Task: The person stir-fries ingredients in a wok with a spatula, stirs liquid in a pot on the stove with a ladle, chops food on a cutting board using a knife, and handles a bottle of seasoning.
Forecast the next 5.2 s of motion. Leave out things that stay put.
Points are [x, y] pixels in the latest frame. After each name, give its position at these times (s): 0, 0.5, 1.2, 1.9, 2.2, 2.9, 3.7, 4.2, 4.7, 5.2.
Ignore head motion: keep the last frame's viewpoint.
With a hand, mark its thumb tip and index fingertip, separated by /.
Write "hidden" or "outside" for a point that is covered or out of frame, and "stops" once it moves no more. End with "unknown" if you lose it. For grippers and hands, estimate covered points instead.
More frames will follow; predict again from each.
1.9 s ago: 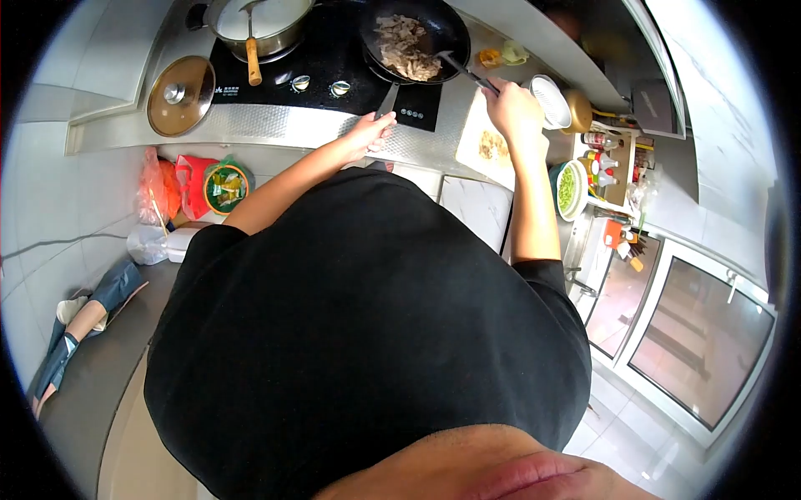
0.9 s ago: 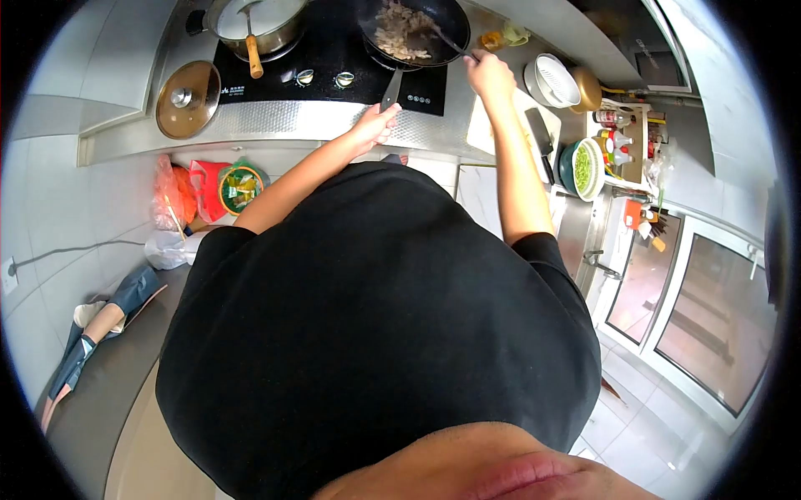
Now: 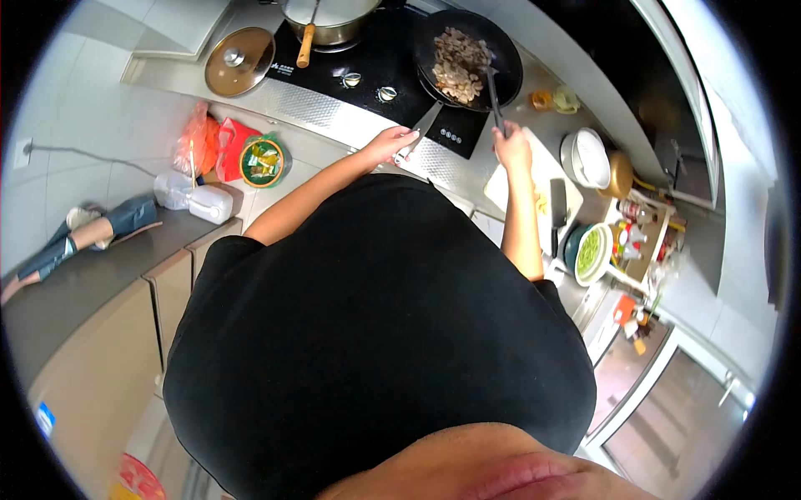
metal spatula: [493, 95] [493, 97] [477, 101] stops
wooden-handled ladle: [309, 27] [309, 27] [304, 15] [303, 13] [335, 1] [345, 18] outside [331, 11] [345, 16] [322, 8]
left hand: [418, 134]/[417, 141] [371, 137]/[377, 139] [293, 103]/[301, 106] [278, 88]/[287, 91] [280, 83]/[289, 86] [285, 81]/[293, 85] [288, 84]/[297, 86] [290, 86]/[298, 88] [288, 86]/[296, 87] [291, 93]/[299, 94]
right hand: [495, 128]/[505, 124] [493, 116]/[503, 105] [286, 32]/[297, 30] [295, 11]/[306, 20] outside/[336, 6] [355, 7]/[344, 13] [332, 5]/[336, 6] outside/[334, 13] [372, 11]/[359, 21] [307, 33]/[313, 28]

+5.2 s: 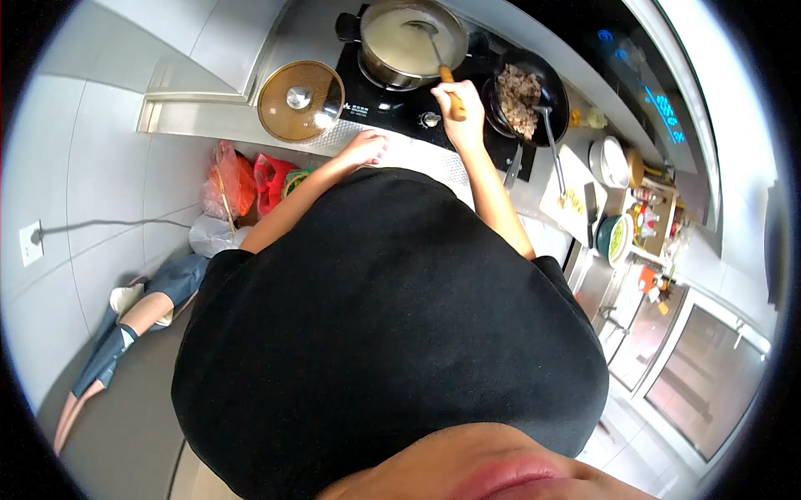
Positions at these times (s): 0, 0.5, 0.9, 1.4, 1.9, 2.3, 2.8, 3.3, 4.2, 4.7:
metal spatula: [553, 147] [553, 147] [552, 139] [568, 146] [570, 129] [567, 110] [564, 95] [572, 122] [563, 123] [576, 110]
wooden-handled ladle: [442, 65] [421, 80] stops
left hand: [384, 140]/[390, 140] [440, 161]/[444, 163] [511, 186]/[508, 189] [521, 182]/[518, 182] [523, 180]/[515, 183] [521, 177]/[515, 182] [518, 176]/[511, 181] stops
right hand: [434, 93]/[442, 89] [536, 143]/[550, 133] [554, 177]/[565, 164] [575, 174]/[579, 166] [582, 153]/[584, 147] [583, 125]/[582, 121] [581, 100]/[579, 93] [590, 123]/[584, 128] [587, 127]/[579, 136] [597, 135]/[595, 130]

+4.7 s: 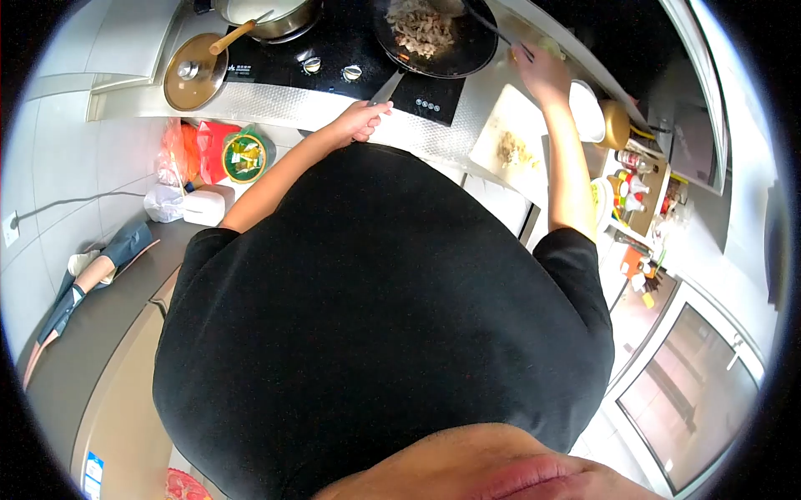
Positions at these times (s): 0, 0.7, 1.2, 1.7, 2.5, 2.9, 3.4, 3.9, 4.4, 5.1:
metal spatula: [486, 24] [475, 54] [475, 59] [474, 43] [476, 43] [487, 59] [464, 48] [467, 23] [485, 74] [489, 79]
right hand: [513, 49]/[518, 47] [496, 76]/[499, 61] [501, 80]/[503, 65] [485, 65]/[491, 56] [488, 69]/[495, 60] [503, 85]/[508, 72] [488, 75]/[490, 61] [475, 50]/[483, 44] [509, 98]/[511, 83] [517, 107]/[518, 90]

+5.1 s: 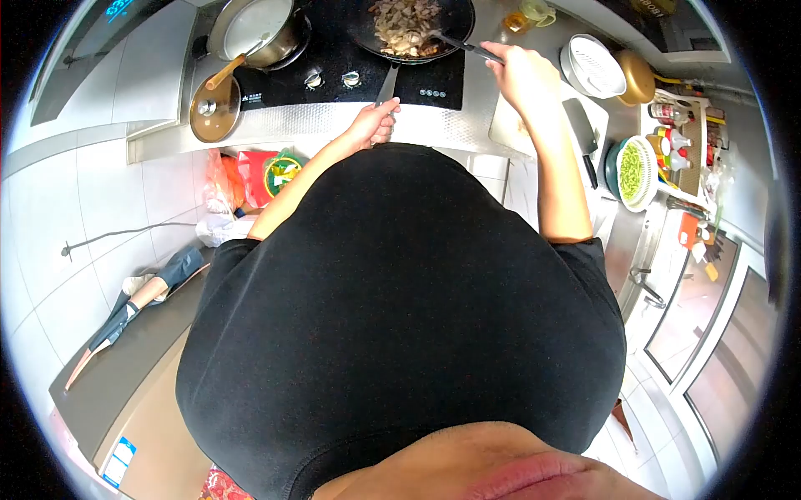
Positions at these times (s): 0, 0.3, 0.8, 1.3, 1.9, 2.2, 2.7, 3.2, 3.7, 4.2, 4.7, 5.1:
metal spatula: [463, 45] [431, 21] [419, 32] [447, 34] [452, 7] [441, 24] [427, 48] [415, 68] stops
black-handled cleaver: [582, 134] [582, 134] [582, 134] [582, 134] [582, 134] [582, 134] [582, 134] [582, 134] [584, 132] [586, 148] [555, 140] [543, 139]
pile of sliced ginger and aromatics: [546, 124] [546, 124] [546, 124] [546, 124] [546, 124] [546, 124] [546, 124] [546, 124] [546, 124] [546, 124] [537, 126] [523, 116]
left hand: [396, 100]/[397, 111] [398, 101]/[397, 114] [399, 102]/[397, 112] [398, 100]/[398, 111] [400, 108]/[402, 112] [401, 117]/[407, 113] [398, 131]/[398, 135] [396, 160]/[394, 162] [481, 162]/[479, 159] [552, 133]/[551, 117] stops
right hand: [490, 60]/[488, 45] [446, 46]/[448, 33] [450, 58]/[446, 42] [469, 56]/[470, 43] [460, 27]/[464, 12] [452, 41]/[454, 28] [433, 81]/[441, 59] [526, 137]/[530, 129] [586, 171]/[594, 160] [589, 184]/[589, 179] [566, 178]/[565, 171] [547, 177]/[544, 170]

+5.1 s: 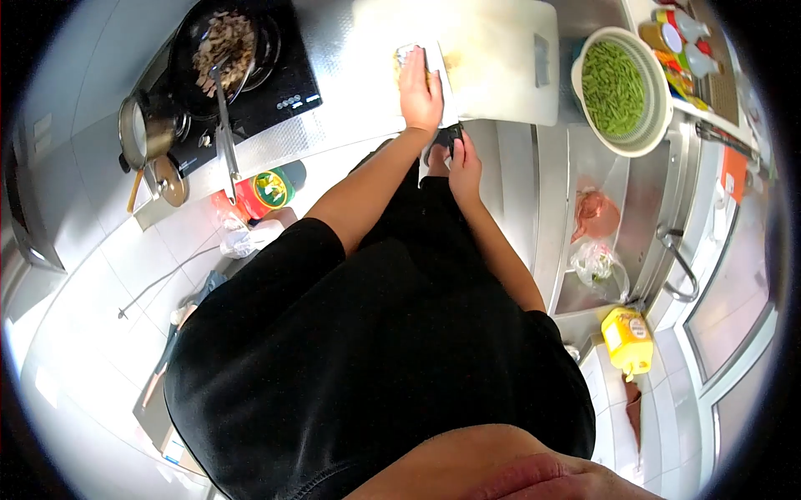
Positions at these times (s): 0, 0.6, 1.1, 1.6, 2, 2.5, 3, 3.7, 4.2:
metal spatula: [225, 122] [225, 122] [225, 122] [225, 122] [225, 122] [218, 105] [205, 96] [195, 40] [197, 89]
black-handled cleaver: [441, 87] [287, 21] [255, 27] [425, 41] [438, 48] stops
pile of sliced ginger and aromatics: [411, 65] [257, 10] [234, 26] [217, 39] [217, 39] [217, 39] [217, 39] [217, 39] hidden
left hand: [436, 73]/[420, 51] [222, 3]/outside [168, 45]/[169, 35] [143, 124]/[156, 109] [220, 172]/[233, 168] [219, 171]/[231, 172] [229, 168]/[238, 165] [224, 166]/[229, 171] [225, 163]/[232, 163]
right hand: [458, 141]/[458, 129] [307, 62]/[307, 48] [288, 57]/[292, 47] [449, 101]/[453, 82] [345, 113]/[344, 92] [227, 141]/[223, 113] [199, 123]/[201, 99] [187, 66]/[195, 43] [174, 110]/[181, 85]

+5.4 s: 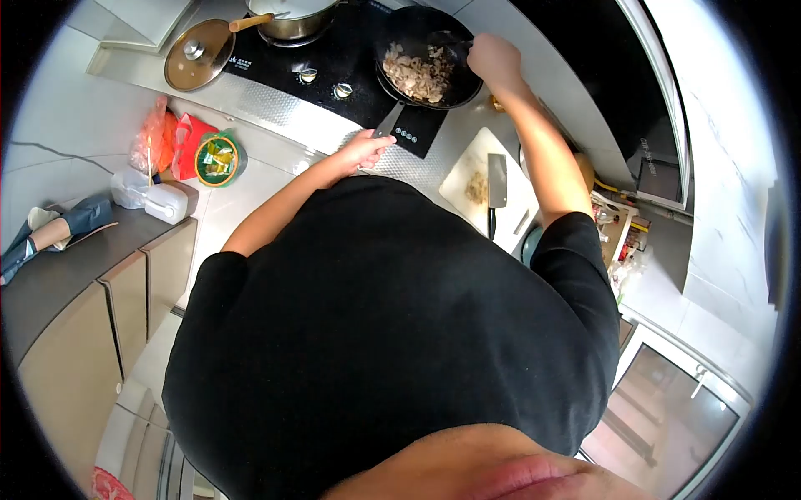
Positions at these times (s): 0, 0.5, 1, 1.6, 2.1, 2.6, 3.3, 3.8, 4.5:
metal spatula: [457, 44] [482, 55] [467, 61] [469, 83] [471, 68] [479, 92] [480, 59] [471, 90] [484, 99]
right hand: [478, 54]/[479, 52] [507, 45]/[510, 50] [490, 78]/[488, 81] [493, 82]/[487, 96] [498, 86]/[501, 85] [519, 86]/[529, 95] [491, 73]/[499, 68] [501, 102]/[500, 93] [521, 116]/[517, 101]

